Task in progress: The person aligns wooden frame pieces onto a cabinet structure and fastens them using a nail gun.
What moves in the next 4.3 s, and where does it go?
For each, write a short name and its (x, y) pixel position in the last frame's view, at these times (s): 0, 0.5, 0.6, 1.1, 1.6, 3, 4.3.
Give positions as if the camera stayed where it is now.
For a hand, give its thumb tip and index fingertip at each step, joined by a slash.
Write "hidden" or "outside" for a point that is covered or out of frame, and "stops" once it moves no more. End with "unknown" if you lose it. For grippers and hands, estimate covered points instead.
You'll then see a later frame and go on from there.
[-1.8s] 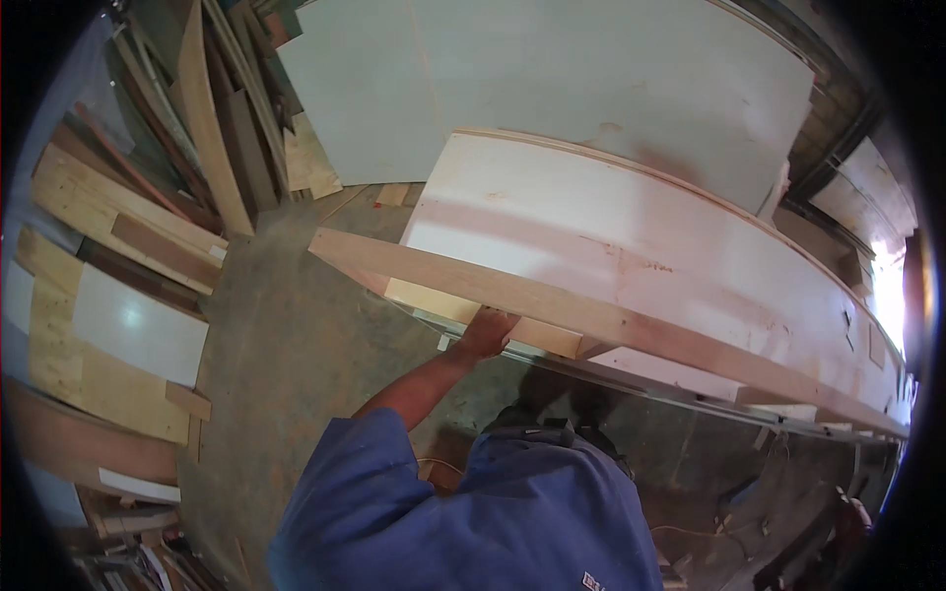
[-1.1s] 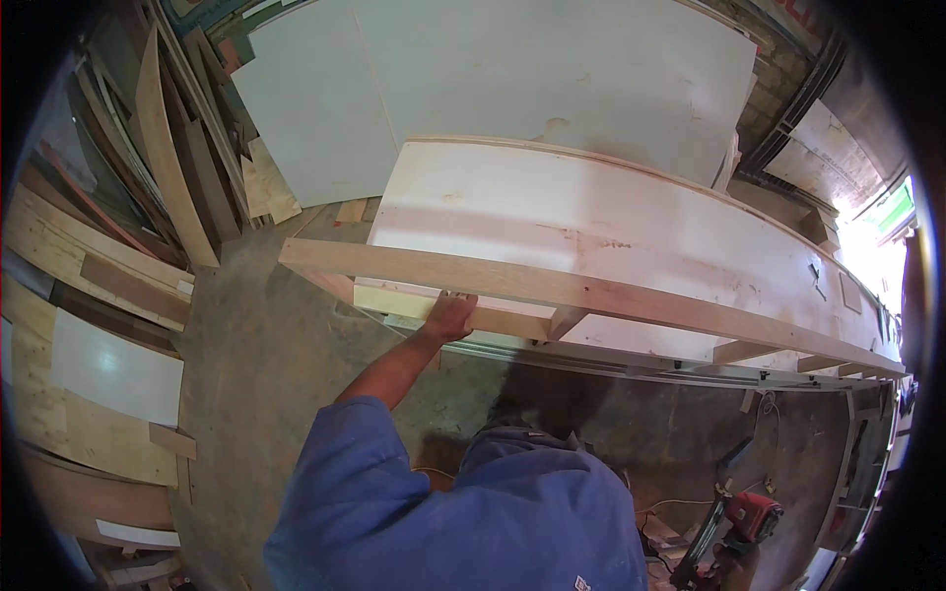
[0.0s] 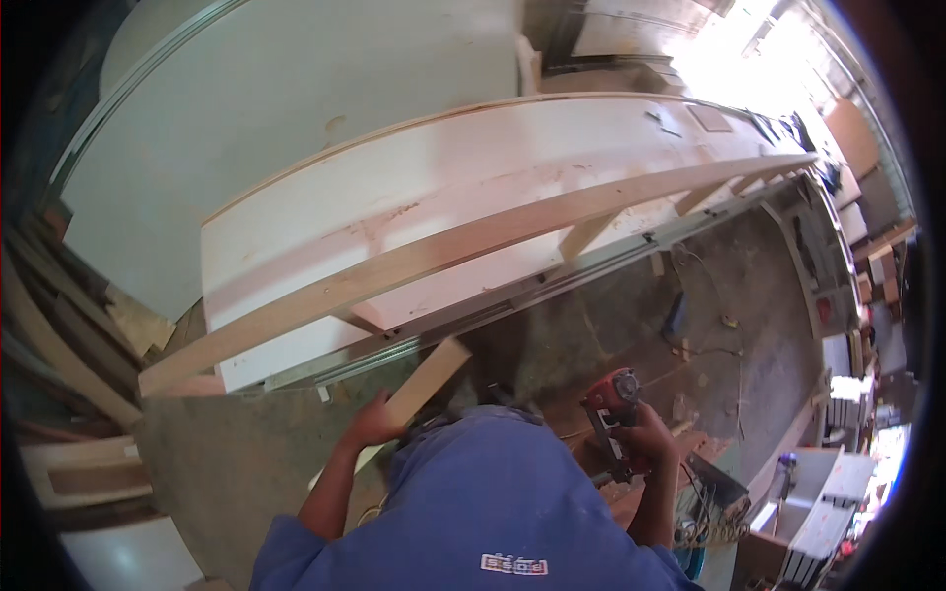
short pale wooden strip: (390, 415) (527, 312) (519, 297) (474, 290) (487, 295) (480, 283) (476, 293)
red pneumatic nail gun: (615, 417) (636, 393) (634, 390) (639, 375) (646, 369) (657, 367) (656, 362)
left hand: (406, 427)/(394, 396) (537, 333)/(538, 285) (532, 320)/(534, 275) (503, 278)/(492, 268) (489, 271)/(494, 260) (522, 285)/(491, 257) (513, 284)/(500, 268)
right hand: (613, 437)/(611, 411) (634, 418)/(631, 395) (635, 417)/(632, 393) (634, 400)/(635, 378) (643, 395)/(643, 376) (656, 390)/(654, 376) (661, 388)/(657, 373)

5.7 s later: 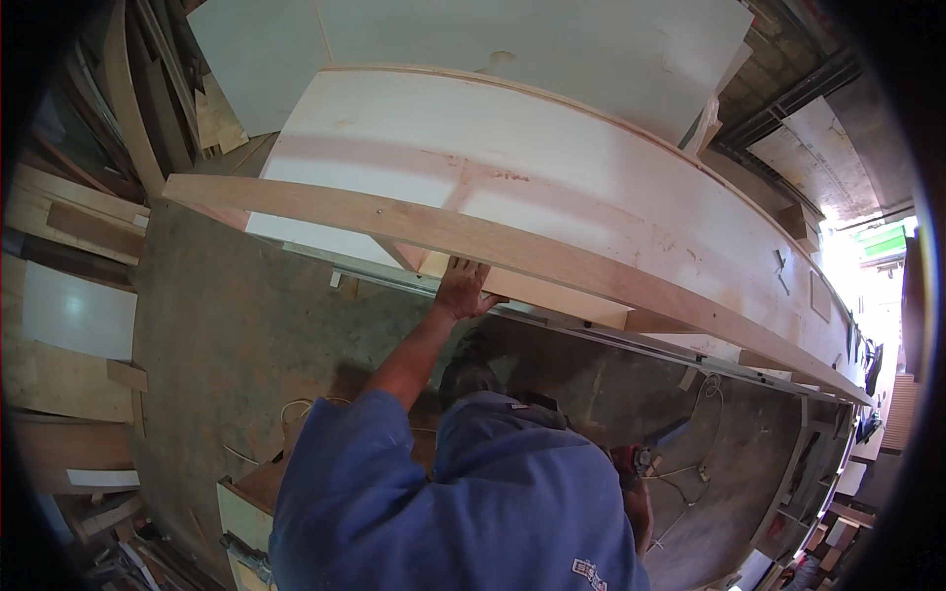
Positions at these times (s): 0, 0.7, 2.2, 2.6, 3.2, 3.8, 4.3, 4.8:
red pneumatic nail gun: (633, 464) (611, 485) (622, 477) (636, 454) (628, 463) (598, 409) (488, 314) (457, 314)
left hand: (508, 302)/(490, 255) (602, 331)/(606, 298) (543, 310)/(533, 269) (478, 294)/(466, 254) (473, 292)/(461, 259) (390, 220)/(391, 206) (395, 248)/(414, 200) (391, 264)/(397, 195)
right hand: (615, 491)/(617, 472) (596, 501)/(606, 484) (612, 498)/(614, 481) (620, 478)/(619, 467) (611, 484)/(615, 470) (594, 416)/(595, 409) (488, 310)/(492, 309) (463, 298)/(464, 295)

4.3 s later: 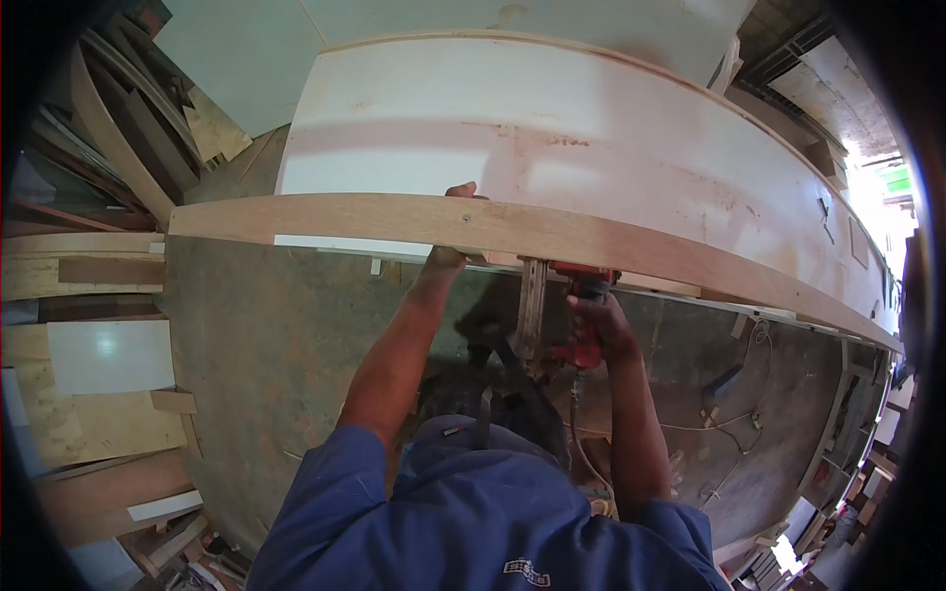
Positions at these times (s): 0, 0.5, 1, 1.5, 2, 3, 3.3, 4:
red pneumatic nail gun: (571, 301) (534, 304) (530, 304) (537, 305) (551, 304) (636, 436) (647, 454) (684, 475)
left hand: (463, 246)/(470, 185) (464, 267)/(449, 182) (462, 267)/(448, 181) (461, 264)/(442, 181) (456, 258)/(442, 180) (458, 260)/(475, 268) (562, 308)/(553, 292) (663, 289)/(676, 258)
right hand: (571, 298)/(573, 295) (539, 286)/(539, 282) (534, 282)/(537, 277) (542, 294)/(539, 285) (554, 308)/(556, 304) (630, 438)/(637, 437) (636, 459)/(641, 458) (676, 479)/(678, 479)

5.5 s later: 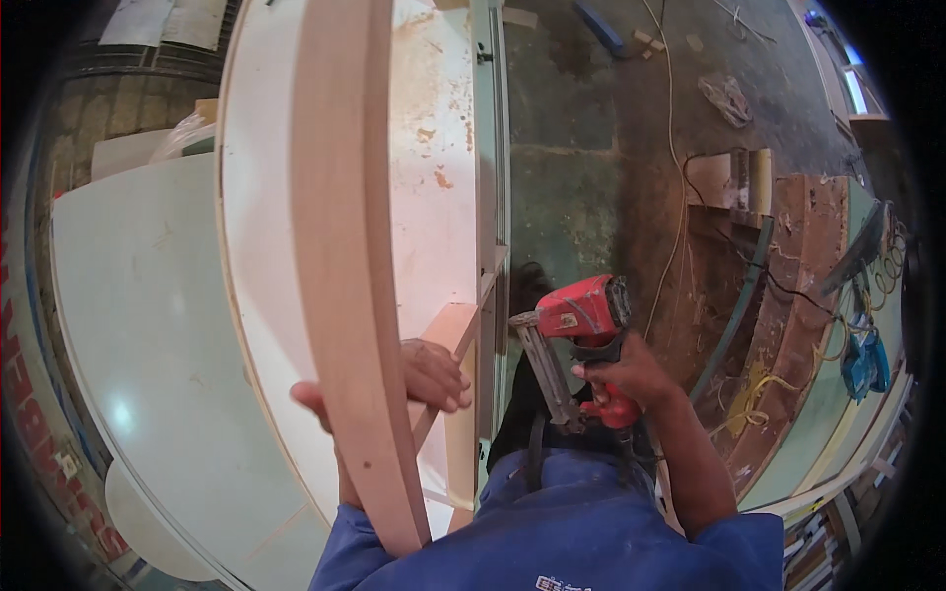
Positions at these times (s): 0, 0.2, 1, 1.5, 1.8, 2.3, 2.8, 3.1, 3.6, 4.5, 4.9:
red pneumatic nail gun: (579, 340) (571, 336) (565, 332) (556, 339) (560, 338) (553, 353) (557, 350) stops
left hand: (288, 383)/(440, 392) (429, 419)/(448, 410) (476, 363)/(447, 348) (492, 353)/(459, 339) (488, 357)/(456, 339) (486, 357)/(457, 338) (481, 357)/(456, 342) (476, 358)/(463, 342) (487, 343)/(420, 306) (474, 337)/(429, 316) (474, 338)/(429, 315)
right hand: (578, 374)/(579, 344) (567, 370)/(569, 347) (564, 367)/(563, 349) (561, 371)/(557, 356) (563, 371)/(561, 356) (557, 384)/(556, 368) (563, 383)/(560, 366) (566, 380)/(564, 362) (563, 378)/(562, 359) (561, 375)/(560, 359) (564, 382)/(563, 366)

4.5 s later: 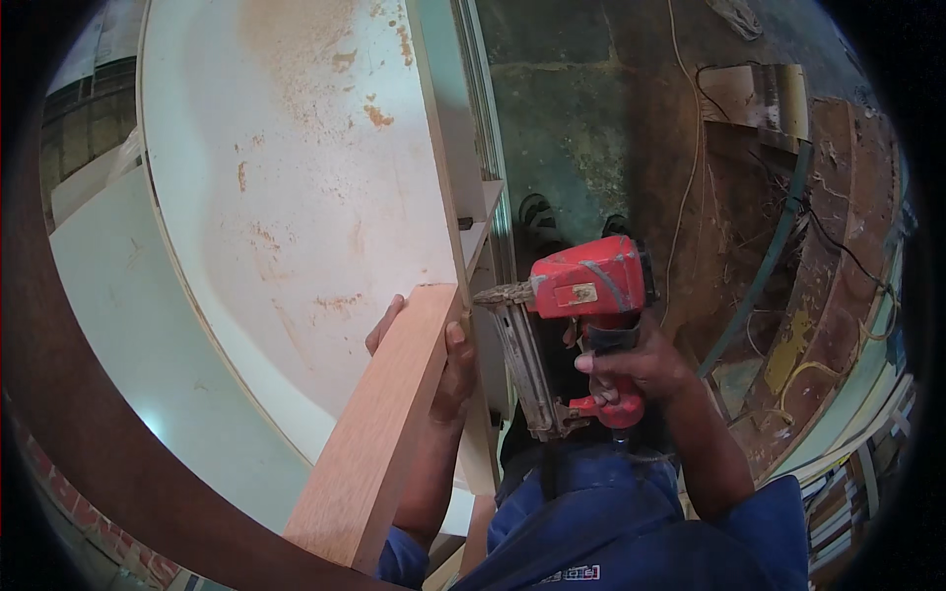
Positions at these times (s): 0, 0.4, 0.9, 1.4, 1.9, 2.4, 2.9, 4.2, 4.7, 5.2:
red pneumatic nail gun: (579, 319) (577, 327) (565, 331) (584, 297) (565, 280) (495, 240) (493, 234) (499, 231) (494, 235) (516, 256)
right hand: (580, 367)/(577, 340) (583, 374)/(581, 348) (575, 378)/(573, 352) (587, 348)/(586, 312) (532, 334)/(548, 285) (461, 297)/(508, 228) (463, 298)/(509, 221) (465, 300)/(502, 225) (465, 300)/(509, 232) (498, 300)/(528, 244)

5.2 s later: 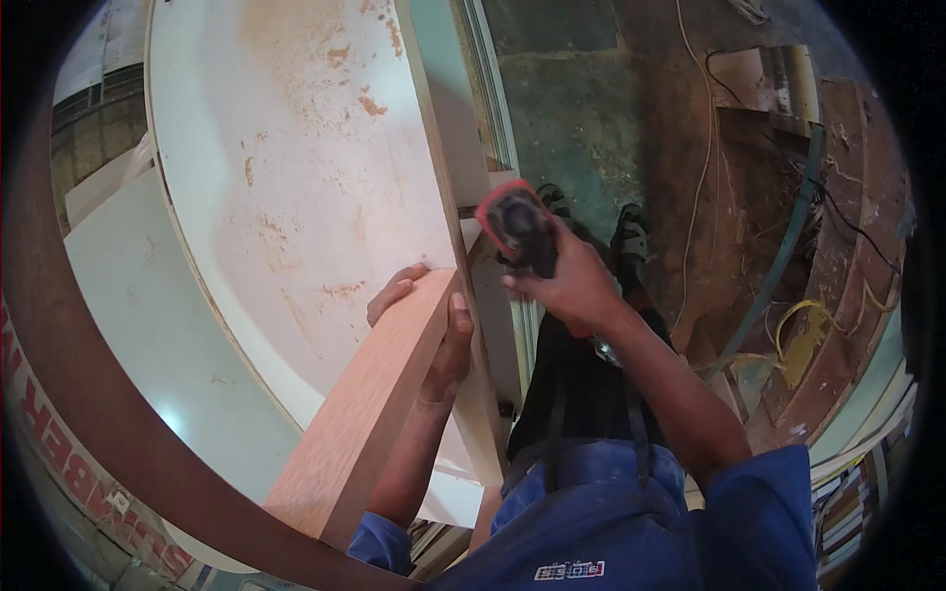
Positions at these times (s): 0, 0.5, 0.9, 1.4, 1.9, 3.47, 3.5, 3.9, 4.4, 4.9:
red pneumatic nail gun: (522, 244) (594, 304) (579, 331) (573, 349) (572, 352) (569, 356) (569, 356) (570, 347) (790, 352) (758, 390)
left hand: (452, 303)/(404, 282) (471, 320)/(413, 286) (464, 349)/(412, 285) (474, 346)/(411, 285) (483, 340)/(410, 284) (468, 351)/(404, 284) (465, 350)/(405, 284) (454, 340)/(403, 282) (391, 353)/(358, 318) outside/(365, 564)
right hand: (503, 288)/(535, 231) (579, 364)/(589, 312) (553, 384)/(562, 353) (543, 404)/(549, 366) (538, 409)/(545, 387) (536, 413)/(543, 383) (536, 414)/(543, 385) (559, 401)/(561, 351) (767, 390)/(779, 343) (751, 419)/(761, 373)

